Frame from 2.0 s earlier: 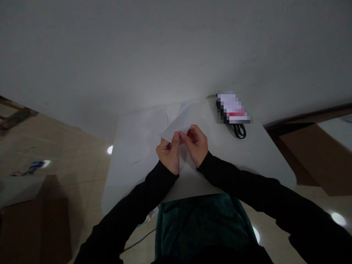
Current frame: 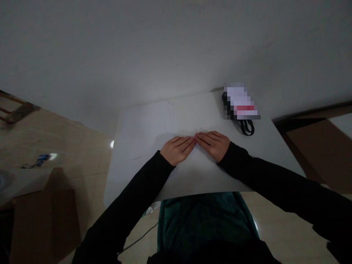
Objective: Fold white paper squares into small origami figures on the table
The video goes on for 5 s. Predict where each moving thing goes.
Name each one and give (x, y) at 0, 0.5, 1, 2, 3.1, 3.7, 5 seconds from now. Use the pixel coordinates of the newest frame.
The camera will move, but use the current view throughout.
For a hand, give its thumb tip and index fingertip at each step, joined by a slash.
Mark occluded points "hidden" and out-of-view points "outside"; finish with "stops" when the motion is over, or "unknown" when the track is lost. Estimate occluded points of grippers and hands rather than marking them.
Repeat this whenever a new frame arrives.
folded white origami paper: (196, 147) (194, 146) (196, 151) (188, 147) (187, 141) (189, 125) (191, 126)
left hand: (188, 147)/(197, 143) (188, 152)/(193, 146) (189, 153)/(194, 143) (185, 161)/(172, 150) (149, 142)/(147, 131) (167, 120)/(171, 117) (181, 131)/(175, 127)
right hand: (201, 142)/(194, 139) (205, 145)/(194, 139) (198, 146)/(191, 141) (208, 144)/(197, 139) (189, 149)/(197, 140) (195, 127)/(197, 129) (209, 117)/(202, 125)

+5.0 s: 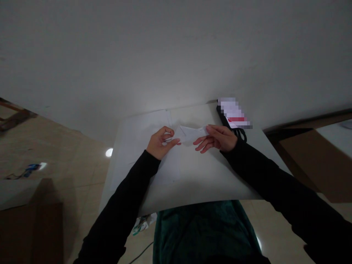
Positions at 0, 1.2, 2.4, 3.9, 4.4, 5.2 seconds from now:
folded white origami paper: (189, 136) (189, 140) (191, 144) (190, 150) (189, 144) (191, 147)
left hand: (180, 140)/(175, 136) (187, 143)/(187, 140) (188, 147)/(192, 144) (188, 148)/(191, 145) (185, 149)/(186, 143) (188, 148)/(191, 147)
right hand: (206, 127)/(200, 134) (200, 150)/(193, 138) (197, 147)/(190, 140) (197, 143)/(205, 156) (200, 143)/(193, 143) (200, 145)/(203, 156)

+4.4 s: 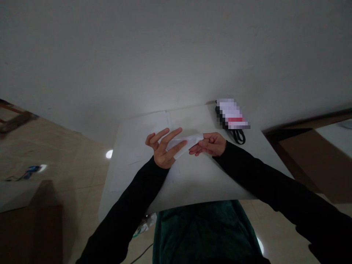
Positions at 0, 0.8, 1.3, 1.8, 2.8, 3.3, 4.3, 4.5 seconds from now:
folded white origami paper: (188, 144) (190, 147) (192, 152) (190, 148) (194, 139) (195, 140) (193, 137) (194, 136)
left hand: (184, 149)/(185, 143) (187, 148)/(190, 147) (187, 151)/(192, 153) (185, 149)/(189, 146) (178, 141)/(178, 140) (178, 142)/(180, 138) (177, 138)/(163, 135) (178, 137)/(167, 137)
right hand: (199, 143)/(192, 144) (199, 145)/(202, 156) (198, 150)/(206, 159) (197, 140)/(195, 154) (205, 139)/(194, 129) (208, 136)/(200, 129) (208, 131)/(204, 123) (208, 129)/(217, 123)

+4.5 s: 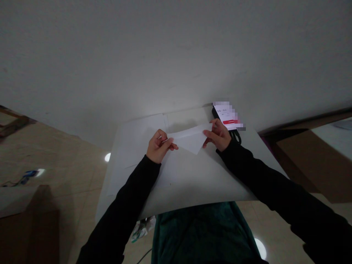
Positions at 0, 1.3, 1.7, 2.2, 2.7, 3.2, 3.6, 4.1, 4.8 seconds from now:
folded white origami paper: (190, 139) (189, 131) (187, 131) (174, 139) (178, 139) (178, 136) (183, 136) stops
left hand: (174, 140)/(164, 140) (177, 143)/(175, 138) (173, 137)/(165, 129) (179, 138)/(188, 138) (188, 138)/(190, 136) (184, 134)/(184, 152) (189, 137)/(188, 155) (188, 136)/(190, 151) (188, 136)/(186, 156)
right hand: (204, 131)/(212, 125) (205, 133)/(205, 128) (203, 131)/(205, 121) (191, 142)/(193, 141) (195, 140)/(193, 137) (203, 131)/(196, 131) (197, 133)/(194, 143) (197, 133)/(199, 144) (195, 137)/(194, 144)

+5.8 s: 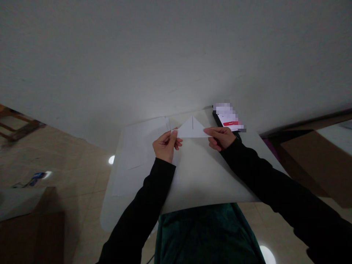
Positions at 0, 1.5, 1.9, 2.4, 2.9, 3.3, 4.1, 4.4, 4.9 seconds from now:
folded white origami paper: (192, 129) (190, 134) (190, 136) (191, 135) (192, 133) (187, 138) (184, 140) (186, 143) (186, 142)
left hand: (177, 132)/(178, 130) (182, 136)/(182, 140) (180, 140)/(178, 147) (181, 137)/(181, 139) (179, 136)/(177, 138) (177, 138)/(172, 122) (191, 144)/(187, 130) (195, 146)/(190, 132) (189, 143)/(189, 132)
right hand: (205, 131)/(203, 133) (203, 132)/(200, 135) (201, 135)/(200, 140) (201, 134)/(199, 137) (201, 134)/(199, 135) (195, 140)/(194, 140) (191, 153)/(191, 146) stops

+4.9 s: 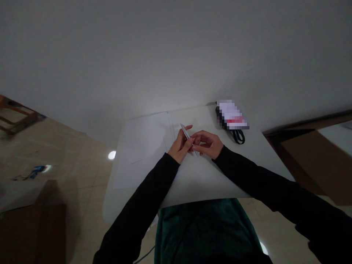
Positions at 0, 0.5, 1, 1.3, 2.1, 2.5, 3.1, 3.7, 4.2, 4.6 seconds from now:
folded white origami paper: (189, 138) (192, 139) (192, 140) (192, 139) (190, 137) (193, 129) (188, 137) (187, 142) (188, 144) (193, 146)
left hand: (192, 139)/(191, 127) (191, 137)/(190, 127) (190, 140)/(194, 126) (191, 138)/(186, 124) (184, 138)/(175, 135) (181, 131)/(183, 133) (188, 134)/(182, 131) (186, 133)/(181, 135) (188, 134)/(182, 127) (191, 136)/(190, 139)
right hand: (192, 150)/(192, 140) (195, 145)/(195, 138) (195, 143)/(193, 134) (197, 141)/(194, 129) (196, 142)/(195, 135) (196, 141)/(195, 132) (194, 143)/(198, 140) (193, 142)/(194, 141) (195, 140)/(193, 146) (196, 138)/(194, 140)

